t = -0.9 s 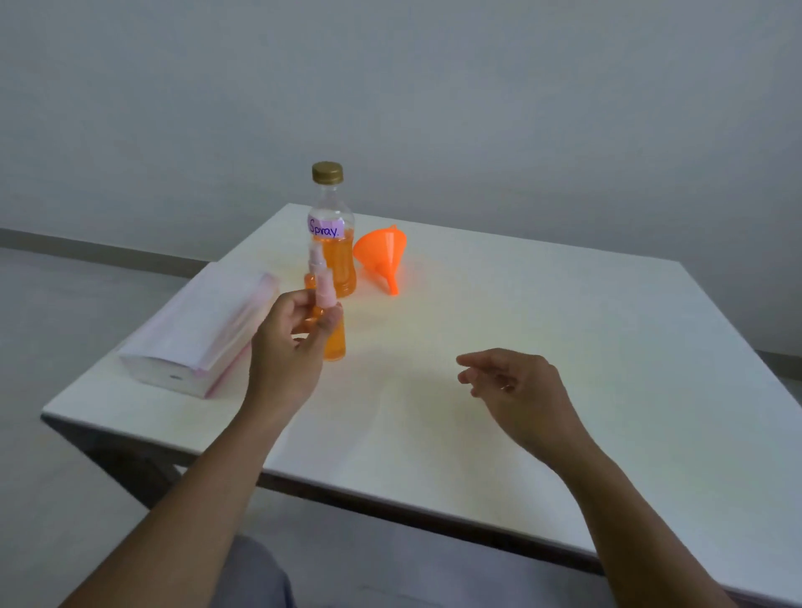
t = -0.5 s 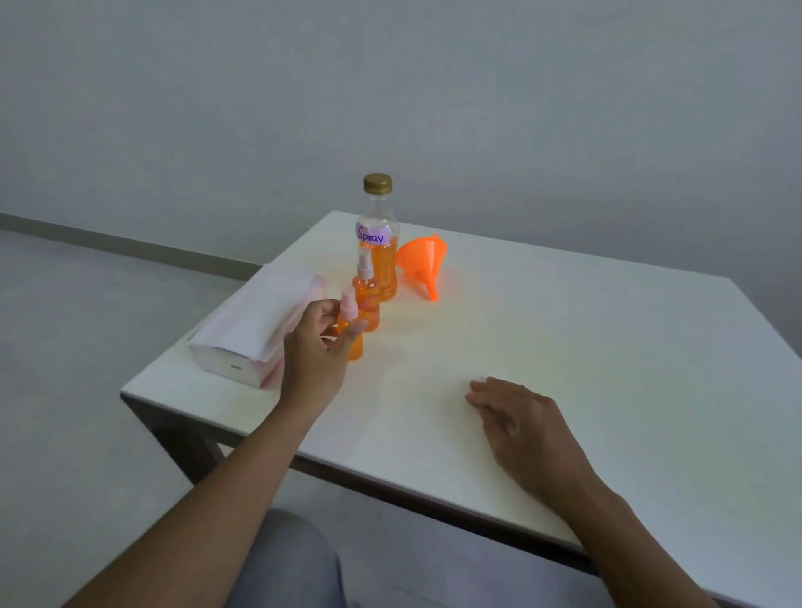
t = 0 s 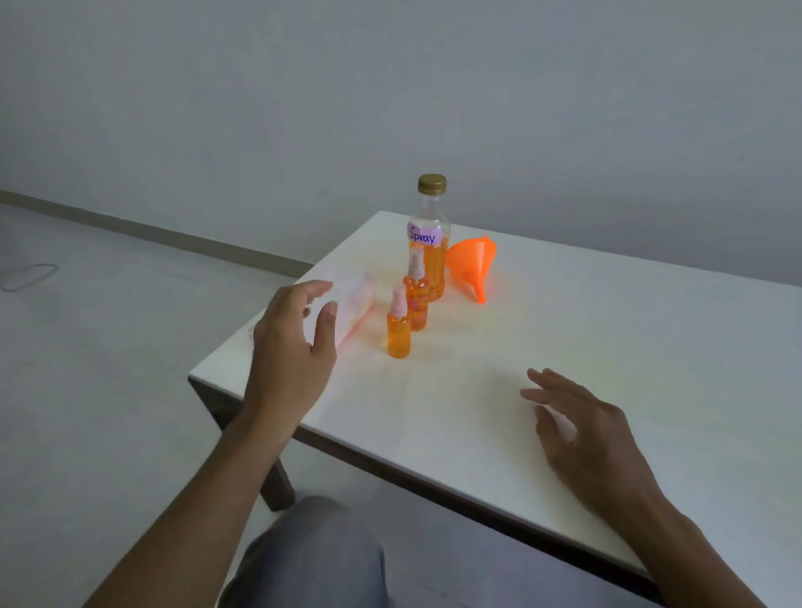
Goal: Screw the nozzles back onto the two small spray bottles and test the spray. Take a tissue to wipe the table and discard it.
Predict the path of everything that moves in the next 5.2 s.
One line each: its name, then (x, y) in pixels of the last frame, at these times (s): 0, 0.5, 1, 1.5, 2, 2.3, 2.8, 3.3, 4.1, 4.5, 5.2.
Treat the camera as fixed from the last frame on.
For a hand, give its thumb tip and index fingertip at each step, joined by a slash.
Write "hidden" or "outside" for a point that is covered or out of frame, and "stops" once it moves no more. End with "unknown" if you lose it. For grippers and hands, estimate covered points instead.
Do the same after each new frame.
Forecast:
white tissue: (336, 301) (324, 307) (325, 307) (309, 304) (404, 408) (535, 478) (780, 448) outside (758, 404) (568, 344) (775, 395)
left hand: (332, 304)/(325, 283) (318, 326)/(309, 333) (323, 323)/(310, 324) (289, 290)/(283, 290) (433, 366)/(439, 384) (546, 426)/(558, 452) (573, 378)/(591, 372) (544, 385)/(541, 363) (537, 384)/(525, 357) (524, 384)/(514, 355) (519, 369)/(507, 335)
right hand: (544, 423)/(523, 401) (530, 424)/(508, 404) (528, 423)/(509, 399) (526, 417)/(507, 392) (479, 432)/(499, 344) (532, 458)/(526, 458) (781, 412)/(758, 410) outside/(792, 402) (792, 442)/(761, 409) (584, 381)/(554, 340) outside/(787, 399)

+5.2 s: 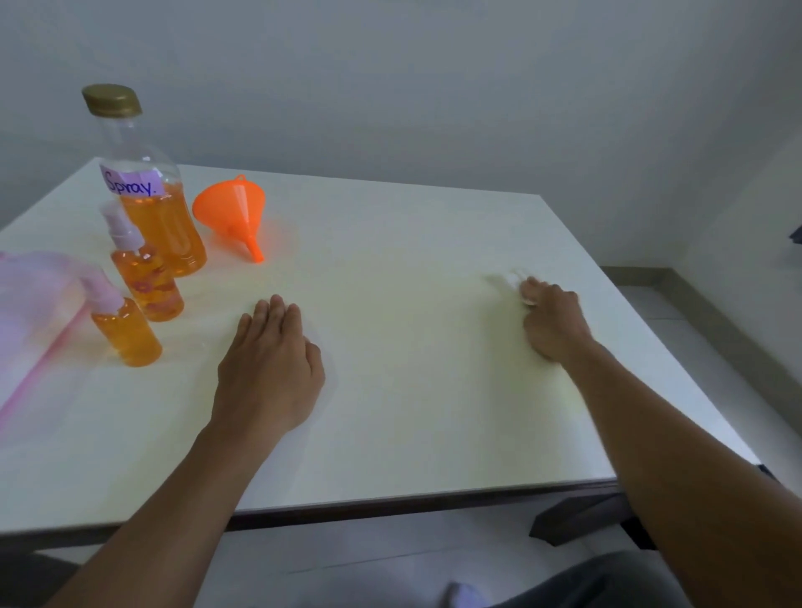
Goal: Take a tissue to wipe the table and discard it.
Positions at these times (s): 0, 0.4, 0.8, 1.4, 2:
white tissue: (520, 288) (360, 294) (502, 330) (735, 361) (685, 492)
left hand: (306, 332)/(288, 295) (301, 331)/(289, 295) (301, 337)/(290, 299) (551, 398)/(552, 348) (610, 417)/(595, 370)
right hand: (548, 318)/(528, 288) (399, 326)/(358, 288) (555, 359)/(507, 312) (792, 390)/(757, 332) (693, 520)/(692, 496)

